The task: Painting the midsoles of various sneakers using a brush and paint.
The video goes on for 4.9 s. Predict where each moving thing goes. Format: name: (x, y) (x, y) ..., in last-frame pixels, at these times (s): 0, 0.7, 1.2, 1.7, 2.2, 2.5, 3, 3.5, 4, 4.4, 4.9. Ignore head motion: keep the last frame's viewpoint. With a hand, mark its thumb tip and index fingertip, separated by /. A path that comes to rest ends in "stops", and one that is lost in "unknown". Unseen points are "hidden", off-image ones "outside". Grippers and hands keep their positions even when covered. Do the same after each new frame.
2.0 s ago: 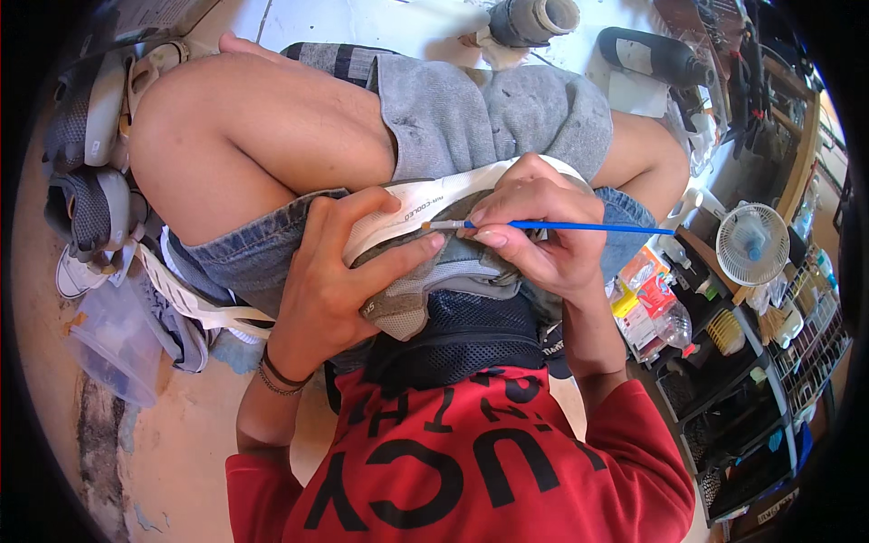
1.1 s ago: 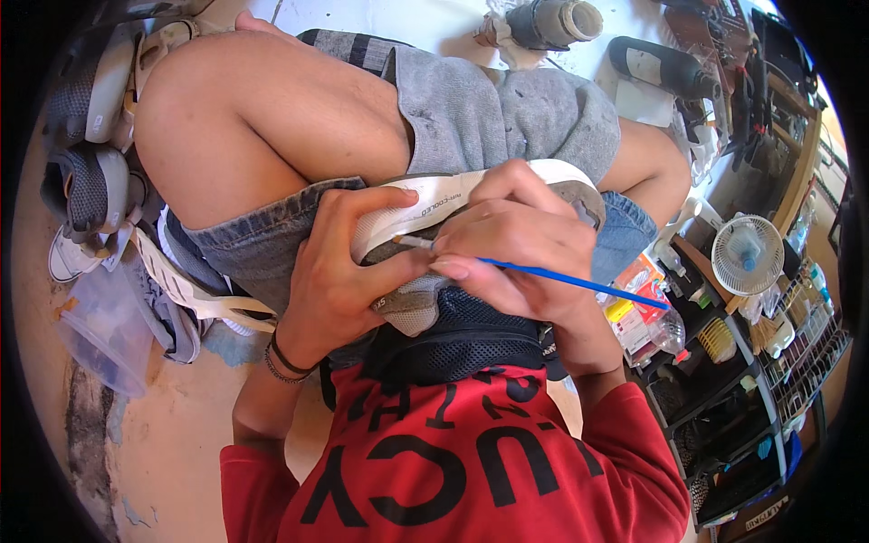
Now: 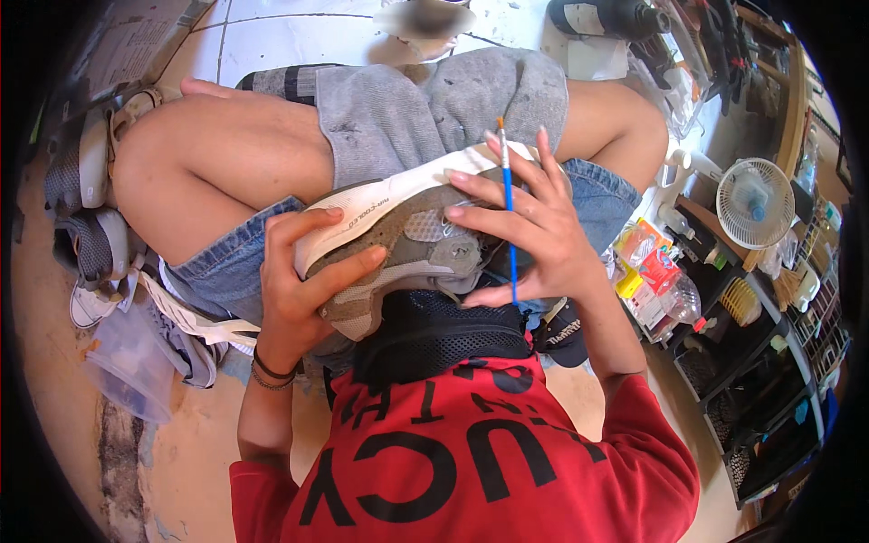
grey sneaker with white sole: (428, 233) (423, 234) (426, 239) (423, 241) (451, 242) (490, 259) (529, 367) (663, 418) hidden hidden hidden
blue paintbrush: (509, 206) (496, 214) (499, 232) (488, 244) (546, 237) (618, 199) (692, 310) (727, 227) (624, 157) (625, 146) (639, 133)
left hand: (369, 286)/(379, 251) (371, 287)/(376, 243) (373, 288)/(382, 248) (373, 358)/(371, 267) (481, 195)/(468, 185) (486, 226)/(475, 203) (514, 351)/(510, 309) (435, 352)/(454, 244) unknown
right hand: (472, 279)/(452, 215) (480, 262)/(452, 223) (488, 273)/(459, 237) (478, 288)/(448, 246) (513, 287)/(510, 235) (571, 220)/(584, 167) (619, 329)/(657, 298) (706, 216)/(717, 194) (614, 139)/(603, 134) (607, 126)/(595, 126) (639, 122)/(611, 112)

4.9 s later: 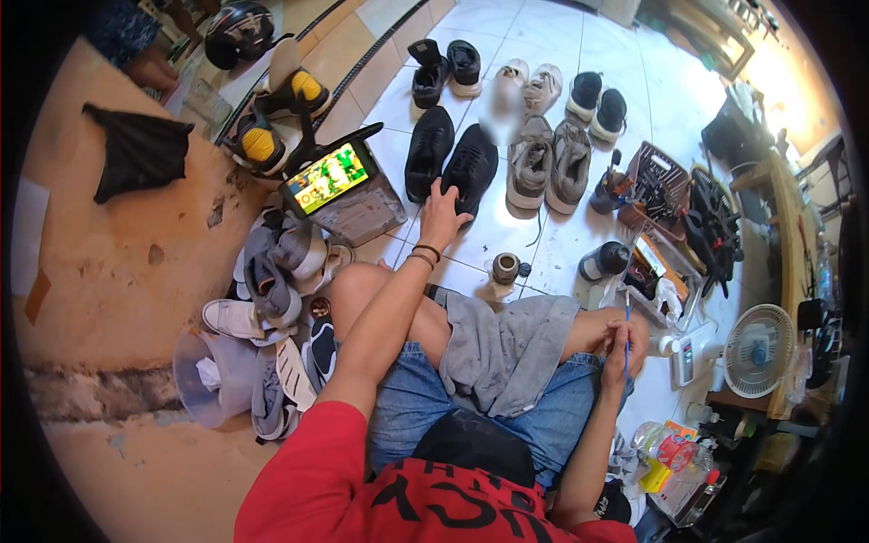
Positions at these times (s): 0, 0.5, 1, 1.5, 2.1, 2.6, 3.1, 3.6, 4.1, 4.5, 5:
blue paintbrush: (627, 335) (630, 335) (591, 371) (553, 385) (543, 384) (547, 402) (540, 400) (553, 359) (554, 258) (546, 251) (532, 245)
all-black sneaker: (470, 170) (426, 288) (508, 441) (479, 454) (465, 444) (455, 441) (455, 439) (452, 425) (421, 388) (421, 374) (419, 378)
left hand: (469, 218)/(454, 198) (423, 317)/(392, 302) (403, 505)/(426, 463) (500, 344)/(517, 329) (484, 347)/(494, 336) (481, 397)/(496, 363) (475, 384)/(478, 350) (453, 328)/(456, 319) (424, 311)/(428, 306) (430, 309)/(432, 302) (432, 311)/(435, 303)
right hand: (624, 326)/(609, 327) (653, 331)/(623, 311) (575, 352)/(572, 334) (521, 378)/(524, 352) (505, 386)/(511, 360) (496, 425)/(515, 378) (482, 414)/(505, 373) (526, 345)/(531, 318) (546, 255)/(550, 256) (532, 243)/(535, 248) (518, 242)/(515, 234)

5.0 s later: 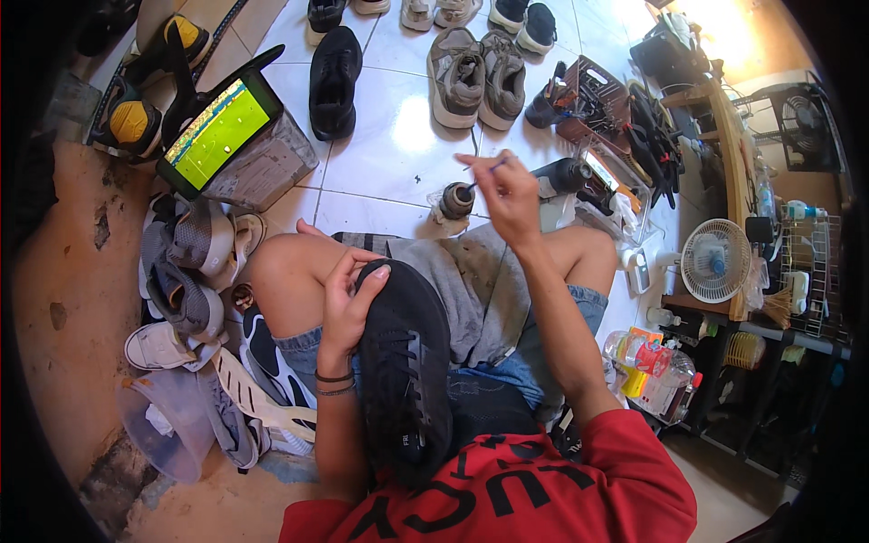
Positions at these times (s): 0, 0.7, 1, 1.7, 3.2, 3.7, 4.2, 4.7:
blue paintbrush: (492, 170) (528, 183) (535, 185) (532, 196) (471, 254) (472, 255) (509, 242) (527, 337)
all-black sneaker: (406, 367) (403, 369) (405, 365) (403, 368) (408, 348) (402, 352) (395, 355) (463, 399)
left hand: (383, 269)/(383, 259) (386, 270)/(384, 260) (393, 269)/(389, 260) (385, 268)/(385, 257) (401, 270)/(392, 254) unknown
right hand: (476, 168)/(467, 158) (562, 171)/(529, 181) (557, 176)/(530, 183) (553, 192)/(530, 193) (438, 251)/(446, 250) (438, 252)/(444, 250) (492, 237)/(492, 238) (512, 404)/(488, 321)

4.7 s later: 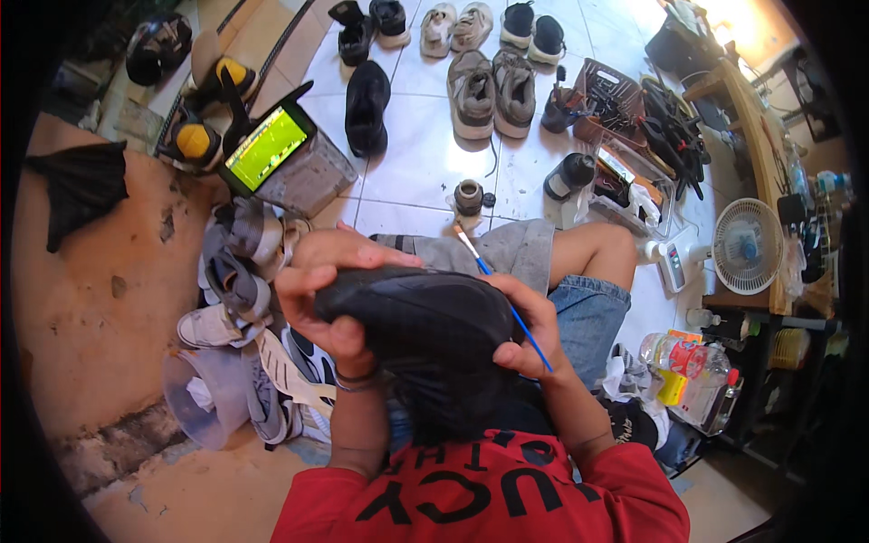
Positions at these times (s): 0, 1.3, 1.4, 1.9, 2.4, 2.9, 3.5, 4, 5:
blue paintbrush: (504, 296) (556, 339) (556, 336) (553, 344) (560, 357) (561, 356) (627, 367) (609, 336) (599, 317)
all-black sneaker: (428, 337) (511, 380) (510, 381) (521, 390) (507, 381) (502, 381) (540, 401) (530, 394) (524, 386)
left hand: (354, 324)/(324, 261) (473, 349)/(416, 297) (475, 348)/(420, 299) (489, 362)/(434, 322) (435, 344)/(381, 318) (418, 336)/(371, 309) (422, 419)/(396, 344) (478, 418)/(469, 376) (464, 410)/(468, 359)
right hand: (487, 358)/(471, 284) (520, 386)/(524, 326) (520, 385)/(525, 324) (521, 385)/(526, 334) (530, 407)/(535, 349) (527, 400)/(537, 344) (644, 411)/(612, 389) (629, 378)/(590, 369) (618, 339)/(581, 342)

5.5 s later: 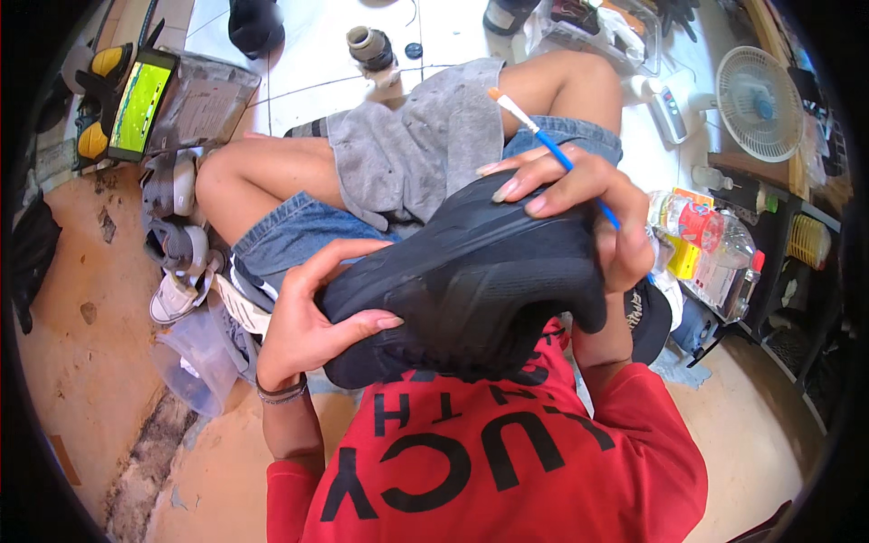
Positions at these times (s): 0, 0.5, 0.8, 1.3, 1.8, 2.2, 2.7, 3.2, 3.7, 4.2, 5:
blue paintbrush: (558, 155) (576, 227) (511, 205) hidden hidden hidden (740, 522) (447, 453) (350, 392) (526, 245) (494, 229)
all-black sneaker: (464, 285) (471, 304) (394, 369) (205, 451) outside (462, 534) hidden (221, 491) (203, 458) (197, 495) (214, 467)
left hand: (399, 324)/(390, 254) (390, 339)/(380, 261) (361, 386)/(333, 223) (243, 457)/(228, 115) (221, 246)/(445, 64) (317, 225)/(476, 90) (166, 450)/(149, 167) (157, 455)/(131, 496) (145, 428)/(104, 441) (123, 458)/(93, 463) (126, 439)/(78, 410)
right hand: (632, 233)/(543, 214) (612, 379)/(530, 287) (625, 427)/(439, 326) unknown

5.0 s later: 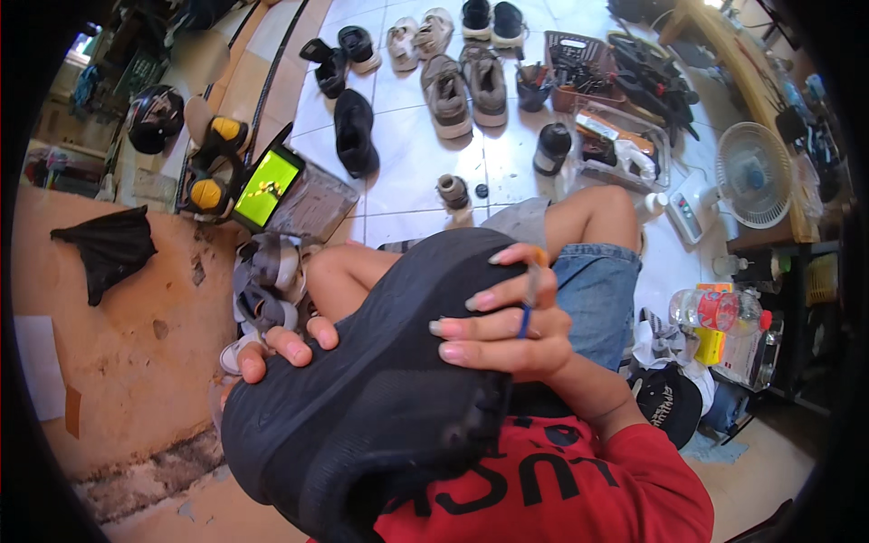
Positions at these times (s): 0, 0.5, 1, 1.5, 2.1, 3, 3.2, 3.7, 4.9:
blue paintbrush: (528, 301) (477, 313) (470, 97) (418, 106) (407, 99) (368, 117) (386, 142) (499, 315) (491, 276)
all-black sneaker: (380, 380) (360, 297) (372, 90) (397, 111) (389, 111) (391, 121) stops
all-black sneaker: (356, 133) (356, 133) (356, 133) (356, 133) (356, 133) (353, 126) (357, 89) (382, 267) (425, 373)
left hand: (242, 397)/(231, 351) (340, 400)/(285, 376) (383, 200)/(374, 197) (417, 194)/(418, 203) (437, 201)/(436, 207) (438, 201)/(437, 208) (438, 198)/(436, 204) (310, 264)/(337, 208) (401, 352)/(421, 298)
right hand: (458, 360)/(447, 344) (453, 420)/(423, 295) (418, 132)/(415, 86) (425, 145)/(422, 126) (410, 135)/(401, 120) (354, 137)/(363, 122) (352, 82)/(373, 74) (503, 383)/(488, 354) (451, 312)/(451, 297)

